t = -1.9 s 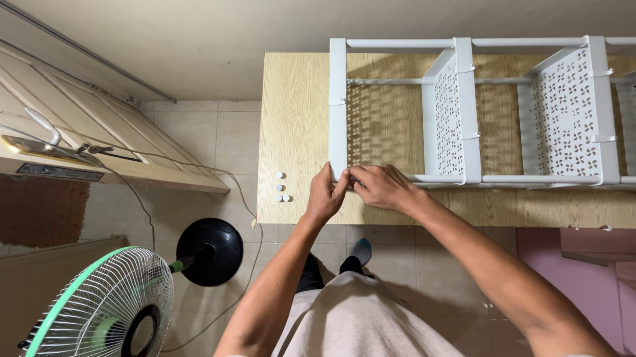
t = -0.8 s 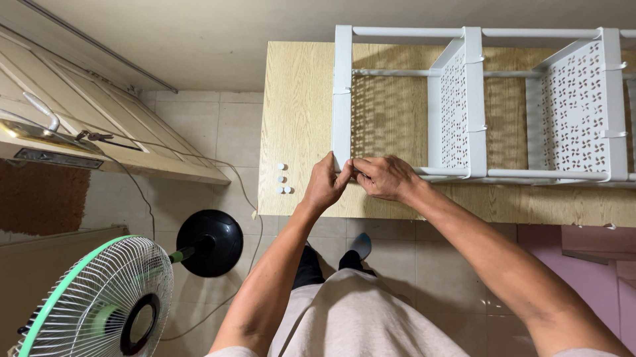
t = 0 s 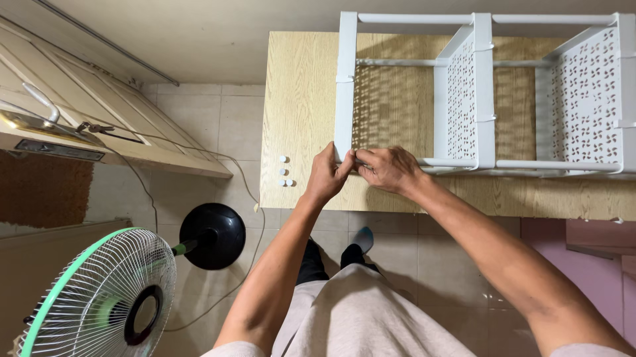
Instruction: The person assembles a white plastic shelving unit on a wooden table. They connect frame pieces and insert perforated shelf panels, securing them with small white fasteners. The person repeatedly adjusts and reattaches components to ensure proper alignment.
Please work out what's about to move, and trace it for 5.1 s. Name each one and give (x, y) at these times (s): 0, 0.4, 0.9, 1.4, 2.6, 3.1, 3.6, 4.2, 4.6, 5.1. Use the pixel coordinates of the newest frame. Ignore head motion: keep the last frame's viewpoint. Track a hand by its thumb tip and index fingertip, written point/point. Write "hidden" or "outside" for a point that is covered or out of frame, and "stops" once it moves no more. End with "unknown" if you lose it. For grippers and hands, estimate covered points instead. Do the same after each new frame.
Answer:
left hand: (353, 151)/(346, 154) (351, 152)/(348, 154) (352, 152)/(347, 155) (357, 166)/(341, 137) (347, 181)/(340, 166) (348, 179)/(346, 172) (351, 177)/(346, 172) (351, 179)/(348, 171) (351, 178)/(347, 169) (352, 179)/(346, 174)
right hand: (357, 168)/(363, 163) (358, 170)/(360, 161) (357, 170)/(359, 160) (357, 177)/(359, 143) (360, 182)/(368, 159) (356, 182)/(360, 177) (358, 177)/(361, 175) stops

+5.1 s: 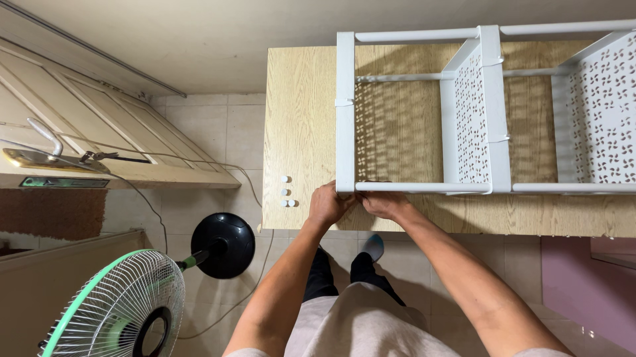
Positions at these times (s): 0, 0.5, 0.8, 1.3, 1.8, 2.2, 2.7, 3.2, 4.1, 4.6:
white plastic shelving unit: (496, 113) (501, 113) (514, 110) (523, 118) (530, 126) (532, 109) (530, 90) stops
left hand: (356, 198)/(349, 193) (355, 200)/(351, 194) (360, 201)/(353, 195) (363, 200)/(355, 193) (360, 191)/(350, 186) (357, 155)/(348, 146) (355, 121)/(348, 108) (358, 114)/(348, 123) (360, 116)/(357, 116) (360, 117)/(355, 118)
right hand: (360, 194)/(363, 194) (360, 195)/(361, 194) (363, 200)/(369, 199) (364, 208)/(373, 206) (362, 207)/(373, 204) (377, 181)/(394, 172) (376, 149)/(396, 151) (380, 130)/(399, 129) (365, 131)/(371, 121) (364, 130)/(375, 124)

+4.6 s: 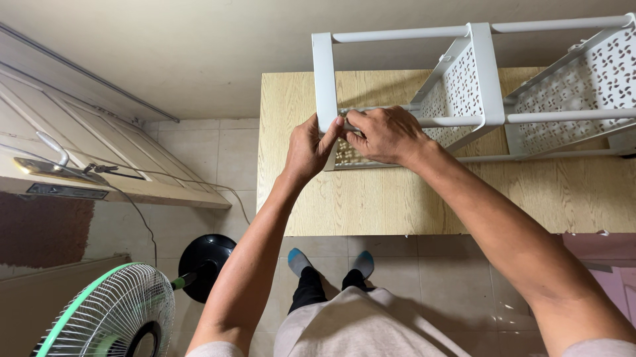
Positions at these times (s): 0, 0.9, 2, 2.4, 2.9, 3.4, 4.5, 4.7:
left hand: (342, 120)/(338, 123) (338, 119)/(335, 118) (345, 127)/(340, 124) (348, 141)/(341, 131) (340, 156)/(335, 151) (333, 165)/(329, 164) (333, 161)/(325, 166) (333, 160)/(326, 163)
right hand: (347, 133)/(356, 128) (340, 134)/(356, 125) (348, 138)/(360, 123) (354, 138)/(363, 122) (442, 161)/(464, 153) (429, 158)/(449, 152) (492, 132)/(536, 110) (500, 124)/(539, 110)

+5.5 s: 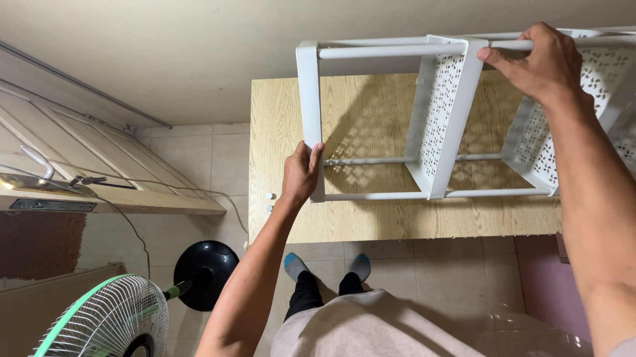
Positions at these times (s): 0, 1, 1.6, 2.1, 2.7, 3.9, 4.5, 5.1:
left hand: (322, 144)/(314, 160) (322, 123)/(315, 144) (324, 113)/(317, 135) (325, 153)/(317, 161) (333, 173)/(328, 173) (331, 171)/(325, 176) stops
right hand: (483, 62)/(522, 49) (453, 58)/(477, 45) (426, 83)/(438, 64) (363, 176)/(370, 172) (338, 187)/(352, 185) (335, 189)/(344, 181) stops

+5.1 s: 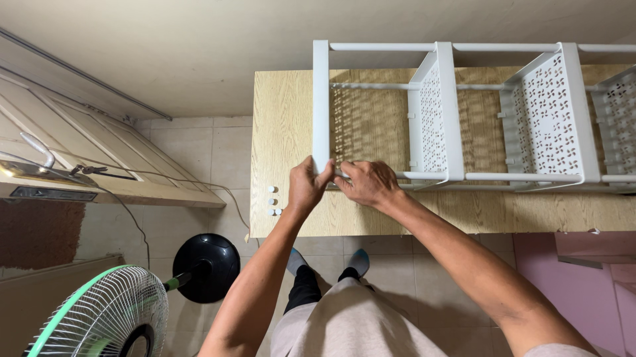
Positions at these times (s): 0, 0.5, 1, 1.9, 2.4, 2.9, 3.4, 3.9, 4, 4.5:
white plastic shelving unit: (467, 117) (467, 116) (467, 118) (469, 118) (471, 119) (469, 119) (468, 118) (480, 118) (481, 113) (472, 87)
left hand: (333, 161)/(324, 169) (331, 161)/(325, 168) (332, 163)/(325, 170) (331, 188)/(327, 183) (328, 189)/(327, 187) (330, 190)/(324, 192) (329, 193)/(321, 198) (322, 158)/(313, 172) (320, 143)/(310, 160) (315, 105)/(306, 126)
right hand: (336, 180)/(348, 176) (336, 184)/(352, 176) (344, 184)/(359, 174) (429, 180)/(488, 165) (423, 187)/(465, 179) (424, 182)/(435, 181) (438, 176)/(447, 177) (466, 131)/(476, 143) (466, 120)/(477, 133) (456, 109)/(472, 111)

